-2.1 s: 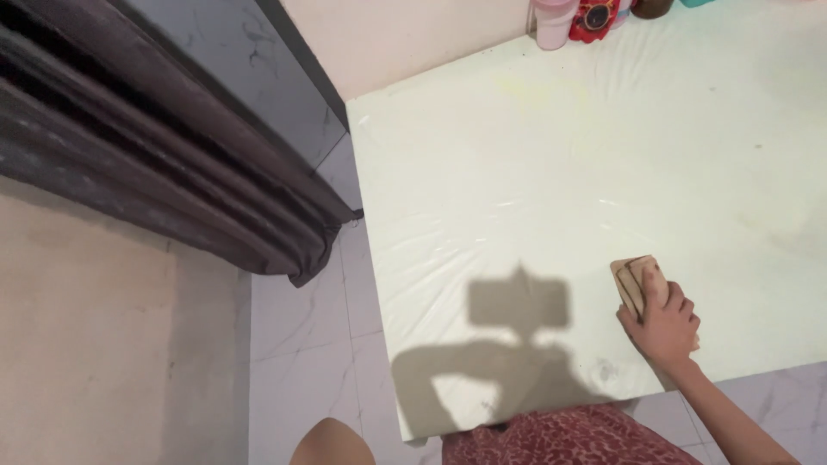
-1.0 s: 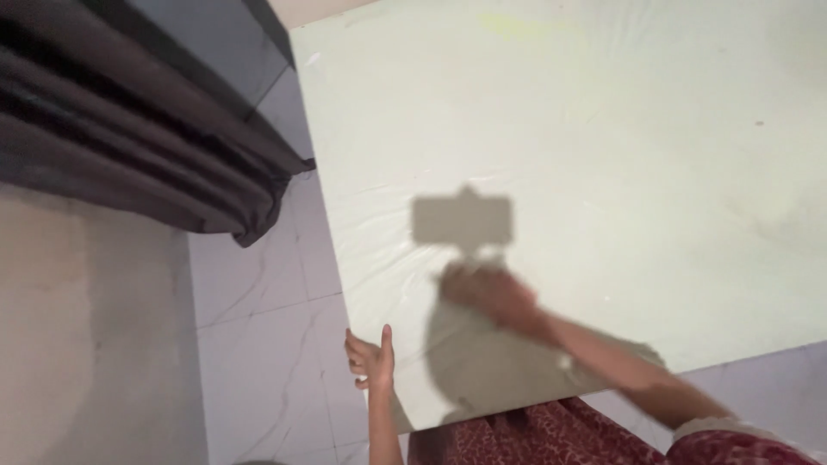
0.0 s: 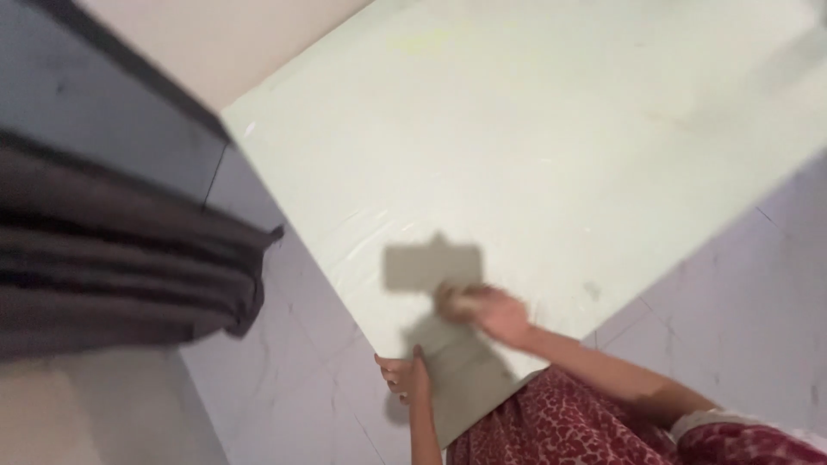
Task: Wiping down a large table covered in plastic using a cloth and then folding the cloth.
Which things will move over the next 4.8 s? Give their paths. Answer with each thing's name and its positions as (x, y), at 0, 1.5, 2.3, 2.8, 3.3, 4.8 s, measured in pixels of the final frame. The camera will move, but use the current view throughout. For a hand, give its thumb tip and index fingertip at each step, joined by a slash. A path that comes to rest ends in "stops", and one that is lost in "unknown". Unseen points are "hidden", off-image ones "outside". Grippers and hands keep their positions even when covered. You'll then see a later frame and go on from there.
tan wiping cloth: (457, 302) (564, 333) (702, 272) (654, 280) (779, 123) (703, 148)
left hand: (421, 344)/(374, 354) (511, 330)/(465, 294) (508, 362)/(459, 309) unknown
right hand: (465, 299)/(458, 290) (576, 351)/(546, 331) (714, 290)/(698, 263) (666, 281)/(654, 262) (781, 148)/(778, 126) (723, 161)/(698, 144)

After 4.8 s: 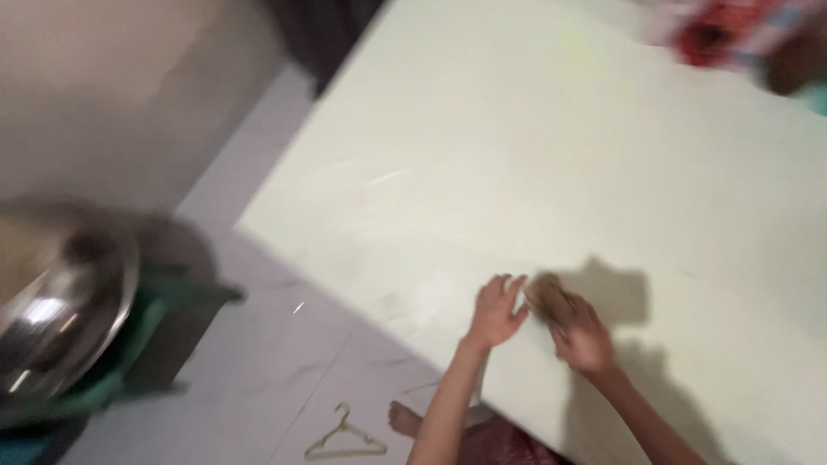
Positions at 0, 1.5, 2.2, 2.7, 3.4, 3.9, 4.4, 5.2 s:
tan wiping cloth: (550, 300) (165, 406) (141, 355) (104, 381) outside outside (384, 310) (599, 267)
left hand: (526, 312)/(521, 277) (215, 434)/(218, 421) (42, 365)/(61, 361) unknown
right hand: (556, 325)/(547, 290) (165, 387)/(140, 399) (144, 339)/(134, 336) (116, 372)/(105, 353) outside outside (367, 323)/(395, 310) (586, 278)/(600, 253)

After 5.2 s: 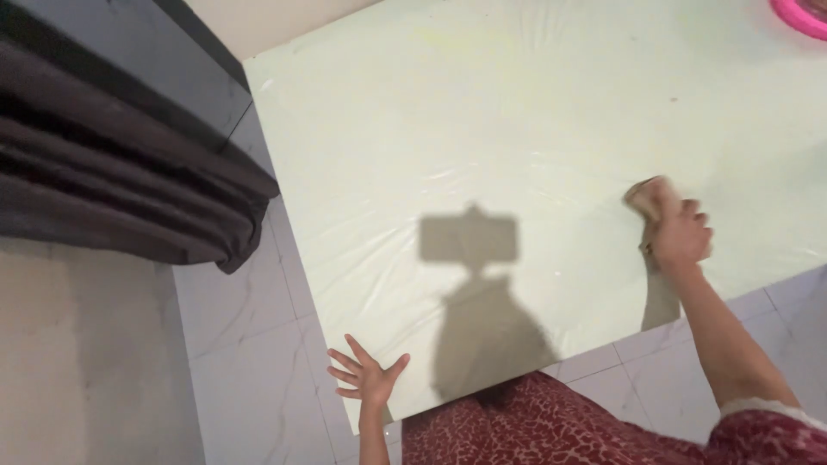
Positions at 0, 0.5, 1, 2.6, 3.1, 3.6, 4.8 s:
tan wiping cloth: (653, 203) (417, 329) (626, 138) (363, 390) (469, 370) (507, 375) (554, 425)
pale green plastic tablecloth: (543, 155) (543, 155) (543, 155) (543, 155) (543, 155) (496, 212) (567, 217)
left hand: (411, 352)/(343, 335) (413, 358)/(344, 338) (415, 350)/(345, 333) (366, 386)/(332, 353) (380, 435)/(369, 408) (378, 434)/(373, 423) outside/(397, 458)
right hand: (648, 221)/(642, 189) (437, 324)/(415, 319) (619, 148)/(624, 128) (370, 379)/(369, 371) (461, 379)/(468, 356) (510, 373)/(493, 355) (549, 420)/(548, 388)

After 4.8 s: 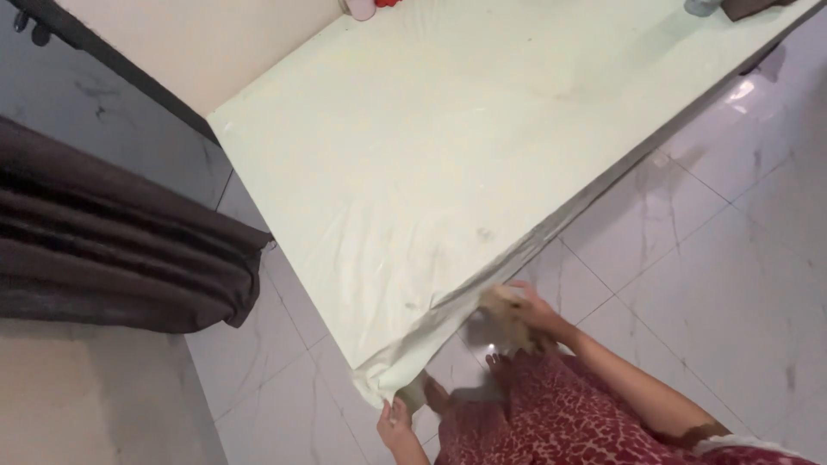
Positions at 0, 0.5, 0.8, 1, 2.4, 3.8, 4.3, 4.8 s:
tan wiping cloth: (509, 316) (618, 343) (556, 367) (487, 393) (413, 330) (451, 249) (356, 353) (513, 401)
pale green plastic tablecloth: (472, 142) (476, 156) (476, 195) (456, 230) (465, 174) (439, 210) (442, 178) (497, 115)
left hand: (397, 394)/(386, 390) (383, 411)/(390, 398) (369, 420)/(379, 390) (384, 395)/(371, 381) (359, 394)/(378, 380) (335, 412)/(360, 397) (358, 412)/(376, 405) (490, 388)/(503, 379)
right hand: (501, 310)/(500, 290) (627, 337)/(607, 328) (564, 348)/(535, 346) (494, 389)/(474, 388) (432, 330)/(397, 315) (459, 271)/(463, 252) (374, 388)/(349, 351) (535, 394)/(528, 389)

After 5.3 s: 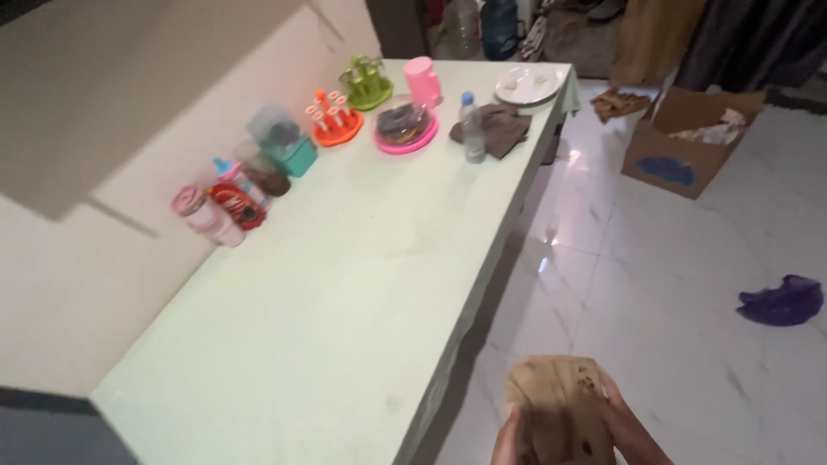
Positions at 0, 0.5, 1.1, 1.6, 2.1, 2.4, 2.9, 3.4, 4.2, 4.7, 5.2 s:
tan wiping cloth: (558, 407) (628, 318) (627, 208) (616, 189) (611, 183) (617, 181) (623, 176) (636, 150) (623, 166) (653, 164) (638, 166)
left hand: (531, 402)/(552, 385) (634, 334)/(635, 324) (628, 200)/(628, 205) (604, 187)/(597, 193) (616, 174)/(613, 181) (611, 174)/(610, 179) (586, 181)/(585, 177) (602, 165)/(591, 159) (635, 148)/(629, 149) (636, 148)/(634, 148) (621, 150)/(618, 151)
right hand: (587, 389)/(585, 376) (627, 330)/(628, 321) (631, 226)/(632, 227) (618, 194)/(607, 185) (615, 202)/(596, 182) (622, 186)/(608, 183) (639, 166)/(628, 177) (651, 139)/(640, 129) (646, 172)/(630, 161) (638, 146)/(629, 133) (643, 145)/(637, 147)

